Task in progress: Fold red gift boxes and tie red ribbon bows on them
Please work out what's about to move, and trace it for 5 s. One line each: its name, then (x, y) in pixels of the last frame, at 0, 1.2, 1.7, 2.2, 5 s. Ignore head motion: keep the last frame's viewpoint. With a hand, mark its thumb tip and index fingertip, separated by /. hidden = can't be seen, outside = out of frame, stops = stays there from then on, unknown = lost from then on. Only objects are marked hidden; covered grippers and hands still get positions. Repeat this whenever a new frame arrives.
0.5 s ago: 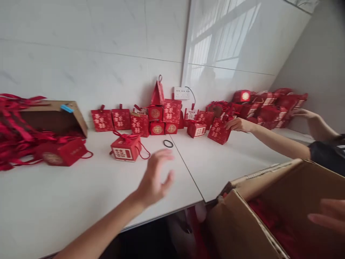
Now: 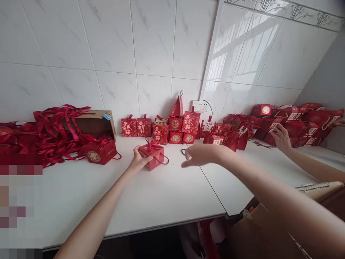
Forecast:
red gift box with cream double-happiness label and bow: (151, 155) (156, 164) (156, 164) (158, 164) hidden
left hand: (151, 156)/(142, 144) (149, 151)/(147, 156) unknown
right hand: (181, 168)/(189, 163) (165, 149)/(168, 158) (164, 151)/(170, 159) (168, 150)/(169, 150) unknown

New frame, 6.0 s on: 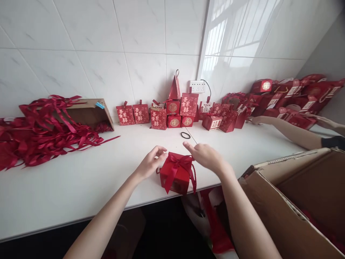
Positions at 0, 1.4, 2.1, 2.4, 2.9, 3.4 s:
red hexagonal gift box with red cord handles: (176, 173) (187, 176) (190, 176) (189, 176) (199, 173) (222, 178)
left hand: (166, 153)/(166, 155) (173, 164)/(167, 174) (176, 162)/(169, 174) (175, 164)/(169, 174) (196, 198)/(195, 207) (208, 195)/(208, 198)
right hand: (181, 143)/(190, 156) (201, 172)/(208, 184) (199, 156)/(211, 172) (199, 164)/(203, 171) (200, 186)/(209, 160) (226, 194)/(237, 184)

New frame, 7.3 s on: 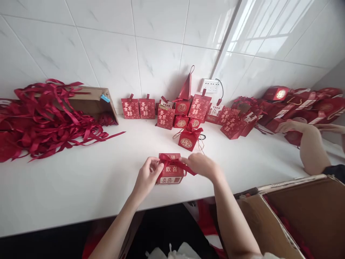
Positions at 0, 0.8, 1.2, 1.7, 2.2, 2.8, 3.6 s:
left hand: (162, 163)/(160, 163) (170, 155)/(171, 157) (172, 162)/(171, 163) (171, 162)/(170, 164) (171, 162)/(170, 162) (162, 161)/(156, 172) (165, 159)/(162, 164)
right hand: (179, 155)/(187, 162) (153, 175)/(157, 169) (158, 177)/(156, 180) (188, 166)/(189, 160) (184, 187)/(191, 197) (180, 155)/(186, 165) (181, 185)/(181, 151)

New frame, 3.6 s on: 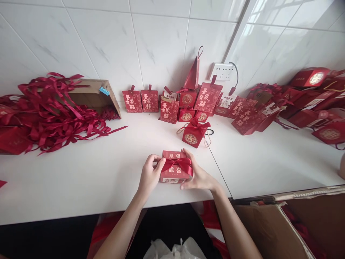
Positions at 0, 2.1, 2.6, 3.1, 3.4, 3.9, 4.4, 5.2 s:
red hexagonal gift box with gold rope handles: (194, 135) (194, 135) (194, 135) (181, 138) (163, 174) (162, 184) (166, 181) (169, 179)
left hand: (164, 158)/(162, 164) (274, 221)/(292, 216) (267, 231)/(297, 214) (174, 171)/(175, 160) (146, 163)/(147, 158) (151, 168)/(146, 178) (153, 171)/(151, 169) (167, 173)/(166, 176)

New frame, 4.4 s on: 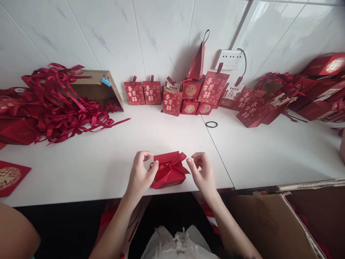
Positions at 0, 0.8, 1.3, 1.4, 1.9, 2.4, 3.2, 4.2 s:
left hand: (156, 160)/(154, 158) (170, 162)/(169, 165) (170, 164)/(170, 165) (169, 164)/(169, 165) (165, 160)/(165, 158) (158, 161)/(156, 166) (154, 160)/(151, 161) (172, 162)/(170, 159)
right hand: (188, 159)/(191, 161) (160, 191)/(156, 192) (179, 162)/(189, 173) (180, 167)/(190, 176) (181, 153)/(188, 161) (179, 155)/(184, 164) (181, 169)/(185, 152) (173, 200)/(173, 202)

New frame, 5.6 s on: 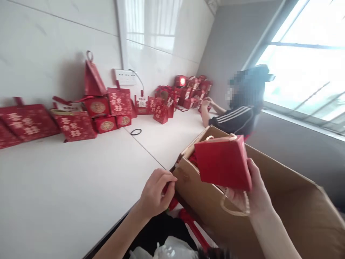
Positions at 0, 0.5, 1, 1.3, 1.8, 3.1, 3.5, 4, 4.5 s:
red hexagonal gift box with gold rope handles: (223, 163) (242, 171) (243, 169) (242, 169) (252, 169) hidden hidden hidden hidden
left hand: (170, 184)/(177, 183) (218, 163)/(222, 158) (228, 196)/(230, 183) (224, 202)/(231, 204) (208, 177)/(212, 173) (205, 182)/(208, 176) (151, 164)/(152, 160) (149, 153)/(143, 162) unknown
right hand: (246, 159)/(221, 157) (228, 181)/(251, 165) (237, 179)/(253, 165) (234, 180)/(256, 165) (265, 170)/(249, 168) unknown

